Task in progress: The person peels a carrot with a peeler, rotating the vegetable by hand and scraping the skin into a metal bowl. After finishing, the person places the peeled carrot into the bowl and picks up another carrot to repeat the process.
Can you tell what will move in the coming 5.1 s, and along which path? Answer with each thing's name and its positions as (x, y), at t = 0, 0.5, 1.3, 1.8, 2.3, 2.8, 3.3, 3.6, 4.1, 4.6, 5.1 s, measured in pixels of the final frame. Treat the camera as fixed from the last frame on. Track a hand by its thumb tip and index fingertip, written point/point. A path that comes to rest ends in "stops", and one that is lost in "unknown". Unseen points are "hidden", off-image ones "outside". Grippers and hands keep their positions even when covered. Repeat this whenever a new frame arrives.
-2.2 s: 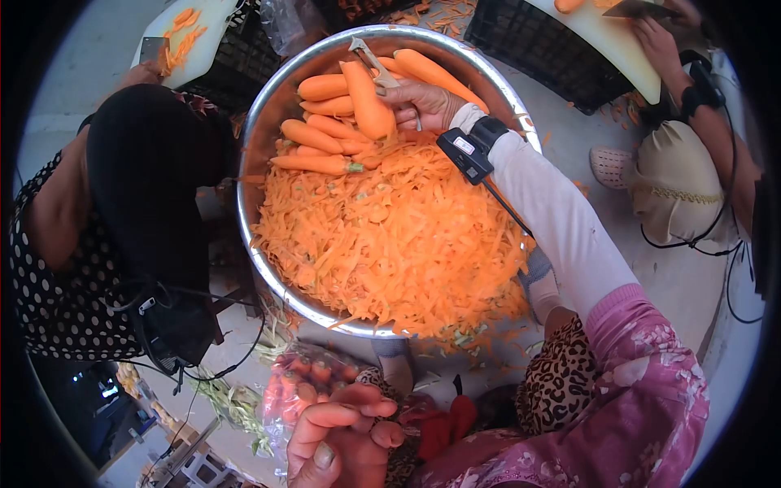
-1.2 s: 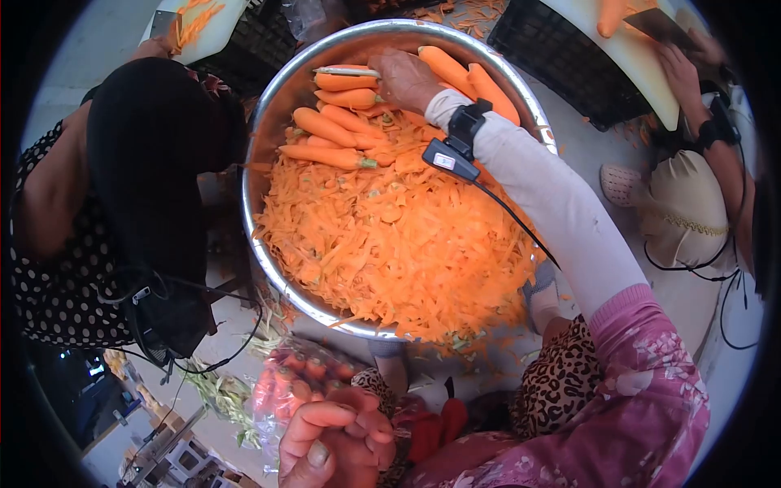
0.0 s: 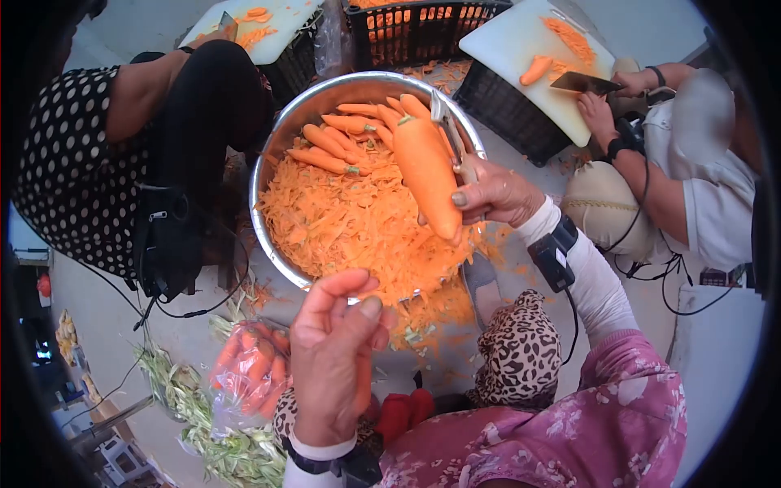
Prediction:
metal vegetable peeler: (451, 137) (411, 349) (353, 333) (355, 364) (372, 240) (340, 355) (395, 230) (339, 368) (380, 256) (343, 324) (380, 259)
thick carrot with forked tip: (427, 174) outside (307, 427) (324, 397) (358, 452) (326, 411) (342, 418) (331, 396) (342, 396) (334, 379) (347, 395)
left hand: (369, 301)/(360, 272) (385, 455)/(357, 297) (240, 312)/(318, 286) (249, 304)/(319, 281) (296, 330)/(371, 324) (259, 317)/(328, 307) (267, 321)/(345, 305) (265, 314)/(332, 290) (275, 314)/(344, 297) (270, 306)/(327, 289) (276, 314)/(342, 290)
right hand: (457, 200)/(420, 181) (419, 453)/(377, 350) (406, 370)/(400, 341) (402, 381)/(422, 351) (404, 248)/(425, 234) (387, 374)/(410, 345) (429, 266)/(443, 252) (391, 379)/(404, 353) (421, 279)/(433, 266) (392, 340)/(404, 317) (417, 282)/(431, 270)

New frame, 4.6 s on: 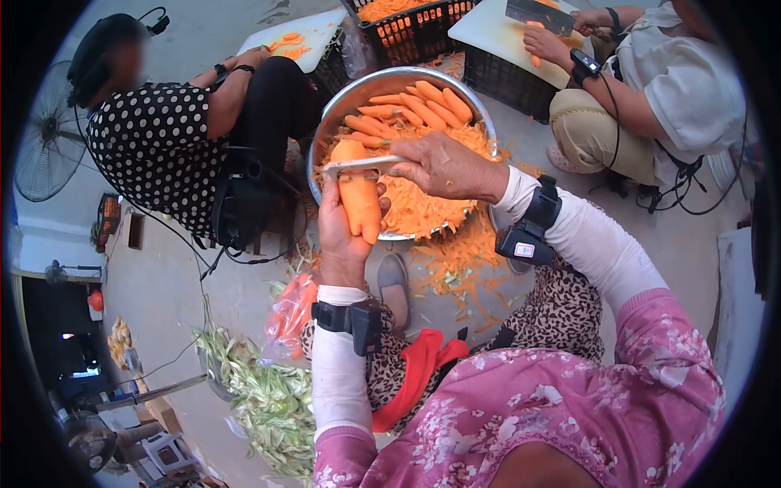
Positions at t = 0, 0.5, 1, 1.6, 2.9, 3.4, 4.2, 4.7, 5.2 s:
metal vegetable peeler: (365, 166) (388, 140) (390, 140) (389, 139) (424, 180) (408, 182) (372, 186) (369, 195) (384, 108)
thick carrot with forked tip: (356, 190) (361, 189) (359, 186) (371, 189) (428, 232) (441, 239) (433, 245) (433, 253) (384, 180)
left hand: (322, 174)/(358, 164) (325, 168)/(367, 158) (333, 165)/(357, 159) (344, 167)/(371, 164) (415, 208)/(431, 215) (434, 213)/(446, 217) (414, 217)/(433, 218) (414, 221)/(434, 223) (361, 158)/(390, 159)
right hand: (395, 173)/(404, 165) (413, 151)/(424, 148) (416, 155)/(423, 151) (422, 157)/(428, 152) (459, 197)/(456, 189) (442, 198)/(448, 189) (399, 207)/(395, 200) (403, 213)/(402, 205) (403, 135)/(402, 131)

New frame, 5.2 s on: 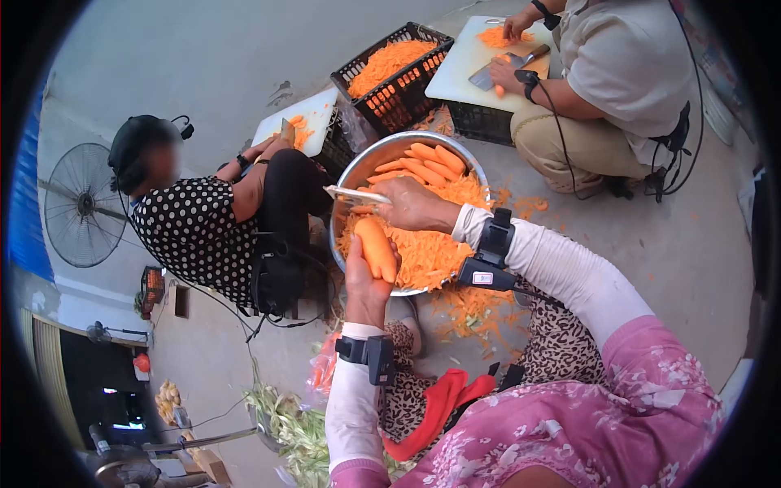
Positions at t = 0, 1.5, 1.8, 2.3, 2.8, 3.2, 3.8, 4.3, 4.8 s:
metal vegetable peeler: (359, 195) (359, 214) (359, 217) (361, 217) (361, 212) (364, 206) (356, 233) (378, 185) (357, 203)
thick carrot with forked tip: (376, 249) (403, 254) (406, 257) (409, 256) (412, 254) (372, 240) (352, 235) (357, 241) (350, 252)
left hand: (354, 235)/(378, 231) (382, 230)/(399, 225) (384, 234)/(401, 228) (387, 232)/(404, 228) (386, 231)/(405, 226) (345, 232)/(369, 222) (322, 229)/(349, 217) (328, 230)/(358, 221) (324, 239)/(354, 230)
right hand: (376, 214)/(377, 209) (378, 224)/(382, 221) (380, 227)/(382, 223) (384, 229)/(384, 223) (384, 227)/(384, 220) (388, 218)/(393, 210) (376, 235)/(388, 229) (393, 194)/(408, 191) (378, 218)/(390, 215)

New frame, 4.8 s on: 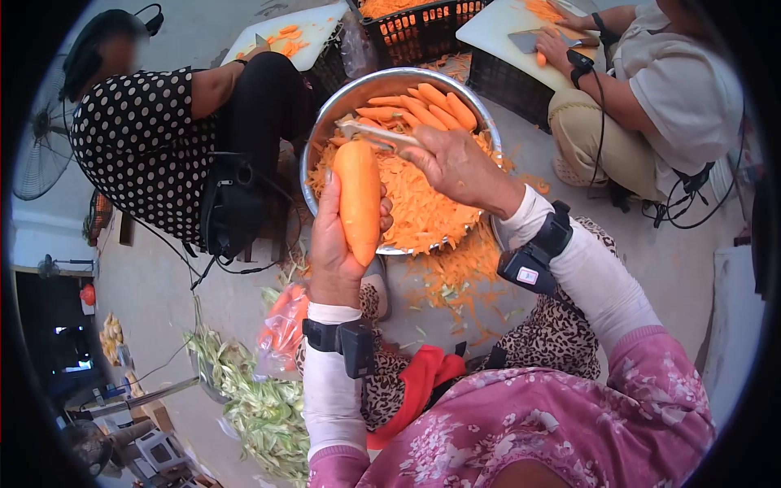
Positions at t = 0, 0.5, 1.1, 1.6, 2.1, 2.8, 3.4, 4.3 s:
metal vegetable peeler: (381, 134) (372, 197) (399, 135) (370, 193) (405, 124) (413, 116) (382, 184) (373, 183)
thick carrot with forked tip: (358, 200) (352, 196) (358, 197) (359, 198) (363, 190) (374, 185) (358, 186) (363, 196)
left hand: (322, 175)/(369, 170) (315, 173)/(360, 165) (320, 176)/(369, 173) (321, 181)/(362, 173) (326, 169)/(372, 167) (371, 161)/(349, 145) (320, 166)/(364, 161) (329, 167)/(373, 165)
right hand: (408, 162)/(422, 160) (406, 199)/(424, 195) (422, 153)/(438, 154) (401, 204)/(413, 194) (428, 141)/(443, 149) (437, 148)/(444, 142) (414, 194)/(427, 189) (405, 196)/(414, 188)

